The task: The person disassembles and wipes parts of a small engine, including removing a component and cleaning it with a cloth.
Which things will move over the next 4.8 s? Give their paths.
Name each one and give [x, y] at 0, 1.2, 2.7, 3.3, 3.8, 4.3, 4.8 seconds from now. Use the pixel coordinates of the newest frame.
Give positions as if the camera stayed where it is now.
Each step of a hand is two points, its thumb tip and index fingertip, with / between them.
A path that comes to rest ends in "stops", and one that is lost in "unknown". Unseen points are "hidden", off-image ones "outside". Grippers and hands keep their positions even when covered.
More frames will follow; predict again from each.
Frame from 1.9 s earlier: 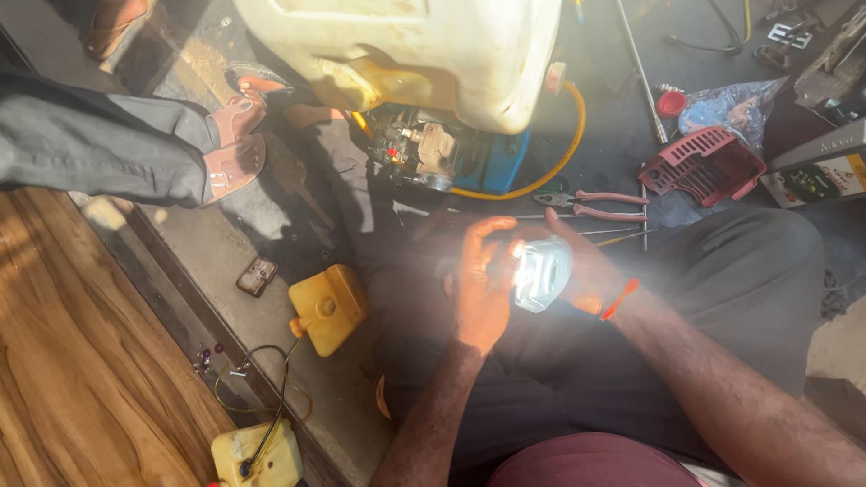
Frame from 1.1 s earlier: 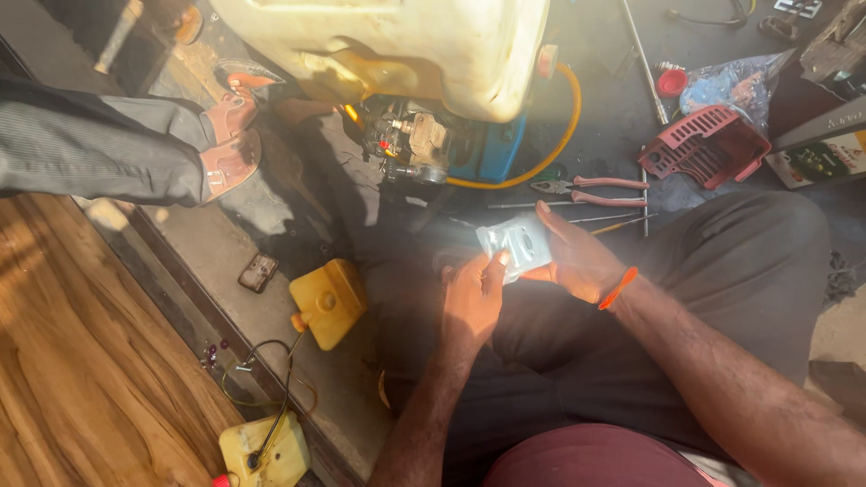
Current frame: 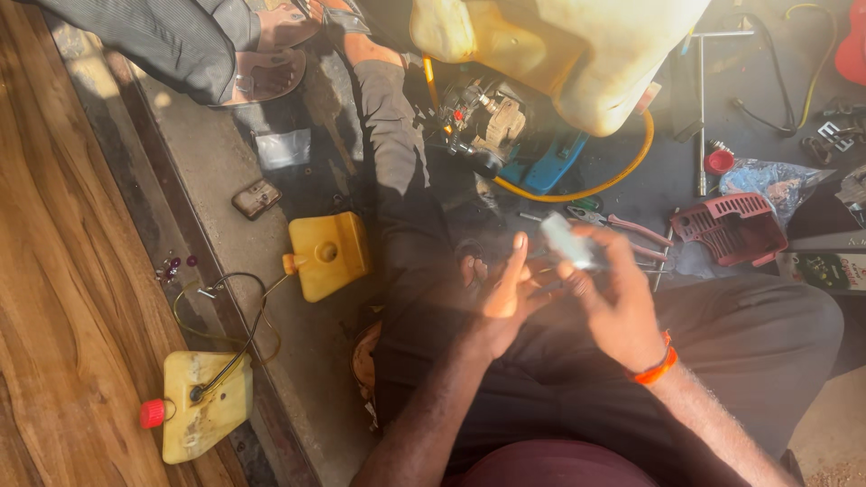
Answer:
silver metal muffler: [567, 243] [495, 263] [509, 261] [540, 257] [541, 261] [547, 270] [550, 280]
long steel bolt: hidden [720, 49] [613, 234] [548, 260] [550, 261] hidden hidden
left hand: [516, 242]/[553, 246] [492, 260]/[495, 259] [498, 263]/[498, 252] [549, 284]/[524, 258] [545, 285]/[529, 257] [546, 292]/[549, 268] [525, 287]/[523, 263]
right hand: [564, 272]/[577, 238] [815, 36]/[748, 32] [627, 249]/[616, 228] [561, 282]/[554, 260] [563, 283]/[559, 259] [545, 279]/[552, 266] [609, 291]/[598, 275]

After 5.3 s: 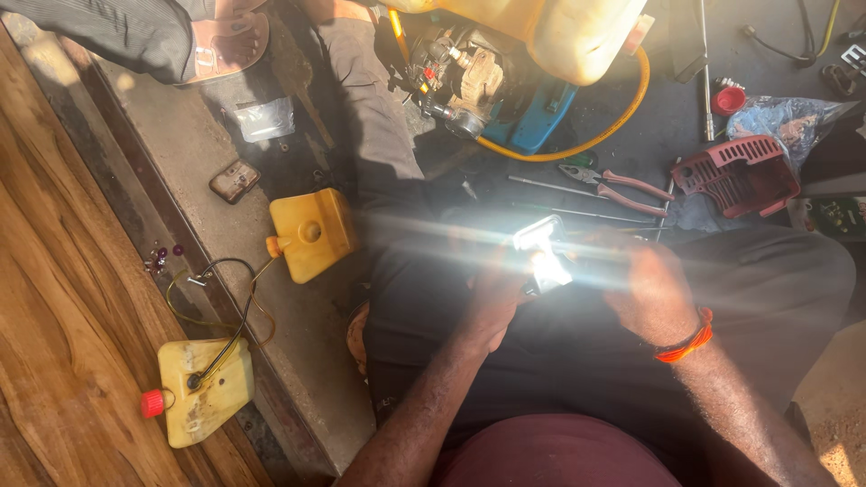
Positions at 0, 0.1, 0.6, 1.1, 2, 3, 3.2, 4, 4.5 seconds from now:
silver metal muffler: [543, 254] [543, 255] [545, 254] [558, 228] [532, 132] [508, 120] [508, 119] [531, 140] [540, 128]
left hand: [531, 264]/[530, 246] [537, 262]/[529, 246] [528, 264]/[530, 240] [555, 250]/[544, 211] [529, 152]/[510, 128] [518, 138]/[491, 123] [518, 136]/[484, 126] [480, 113]/[475, 115] [483, 106]/[475, 113]
right hand: [608, 280]/[574, 250] [607, 279]/[574, 249] [581, 265]/[577, 234] [576, 231]/[576, 209] [548, 140]/[542, 125] [521, 110]/[512, 110] [520, 110]/[514, 110] [553, 119]/[537, 126] [555, 110]/[539, 110]

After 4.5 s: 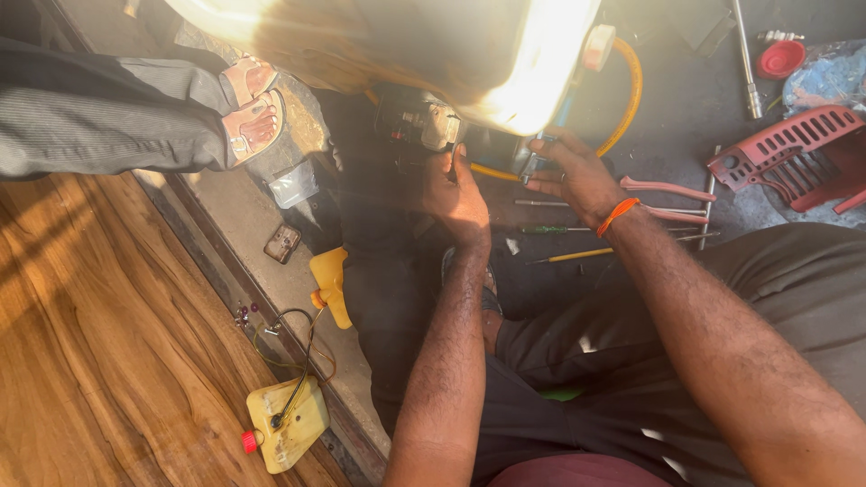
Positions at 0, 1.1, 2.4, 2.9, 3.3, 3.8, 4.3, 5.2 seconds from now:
silver metal muffler: [529, 158] [483, 153] [507, 145] [509, 149] [500, 149] [502, 148] [516, 149] [497, 292]
left hand: [460, 150]/[455, 157] [461, 165]/[456, 169] [501, 159]/[517, 157] [502, 157]/[513, 157] [494, 157]/[505, 156] [494, 160]/[506, 156] [517, 159]/[529, 168] [482, 264]/[525, 255]
right hand: [538, 141]/[530, 134] [496, 157]/[495, 154] [526, 152]/[535, 145] [528, 135]/[527, 152] [522, 145]/[526, 149] [526, 130]/[523, 155] [527, 152]/[529, 150] [483, 325]/[490, 272]

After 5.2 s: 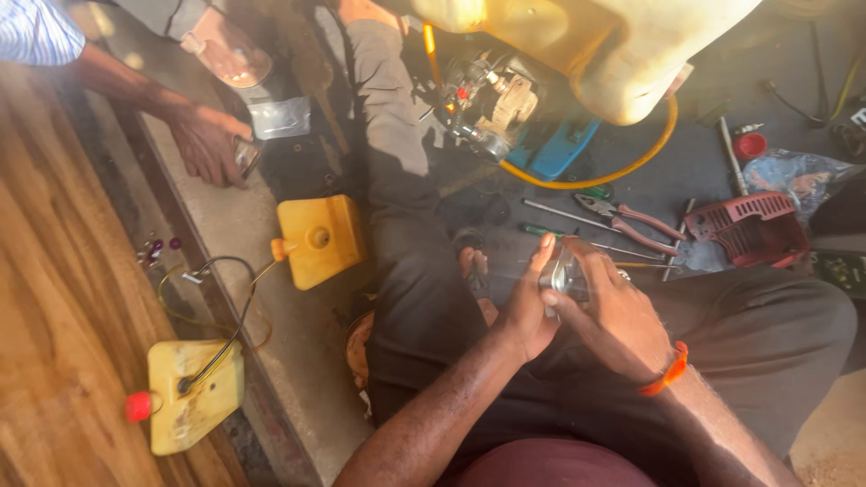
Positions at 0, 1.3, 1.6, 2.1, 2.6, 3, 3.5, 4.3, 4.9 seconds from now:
silver metal muffler: [559, 273] [548, 288] [478, 283] [411, 241] [550, 265] [555, 275] [564, 282] [546, 270] [553, 267]
long steel bolt: hidden [630, 291] [634, 263] [608, 269] [588, 266] [612, 286] [592, 280] [562, 272] hidden
left hand: [540, 246]/[574, 247] [537, 261]/[561, 254] [461, 250]/[458, 224] [410, 238]/[386, 191] [528, 232]/[565, 252] [536, 242]/[575, 265] [542, 241]/[582, 270] [526, 233]/[569, 261] [533, 234]/[572, 252]
right hand: [559, 297]/[572, 247] [571, 311]/[573, 289] [667, 259]/[653, 261] [632, 271]/[621, 267] [606, 269]/[603, 262] [606, 274]/[609, 261] [663, 240]/[635, 255] [578, 285]/[574, 270] [554, 298]/[572, 264]

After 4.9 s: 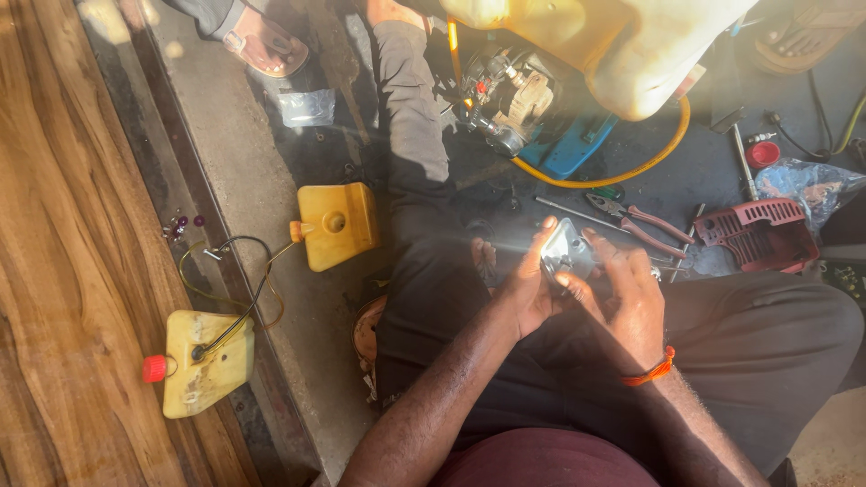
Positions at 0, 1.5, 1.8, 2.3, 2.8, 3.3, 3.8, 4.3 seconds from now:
silver metal muffler: [566, 252] [568, 157] [573, 157] [573, 159] [560, 153] [556, 148] [552, 150] [560, 151]
left hand: [547, 219]/[585, 241] [556, 167]/[546, 163] [567, 175]/[549, 173] [567, 178]/[546, 173] [558, 177]/[526, 168] [546, 169]/[526, 174] [547, 168]/[543, 169] [560, 159]/[544, 167]
right hand: [566, 280]/[584, 248] [582, 161]/[586, 154] [578, 158]/[581, 142] [585, 164]/[586, 140] [571, 158]/[576, 136] [564, 151]/[572, 130] [557, 145]/[565, 146] [568, 148]/[571, 149]

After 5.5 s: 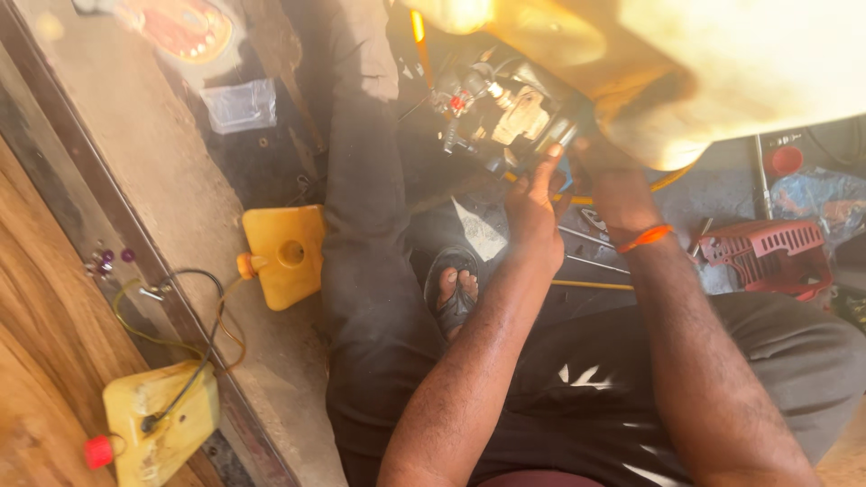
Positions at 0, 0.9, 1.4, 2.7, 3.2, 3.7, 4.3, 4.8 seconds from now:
left hand: [555, 156]/[552, 159] [554, 150]/[546, 145] [554, 146]/[553, 151] [551, 140]/[546, 141] stops
right hand: [583, 144]/[574, 153] [573, 151]/[568, 163] [560, 157]/[553, 156] [555, 158]/[553, 156] [546, 162]/[545, 158] [558, 158]/[554, 155] [545, 168]/[542, 162] [574, 135]/[564, 142]

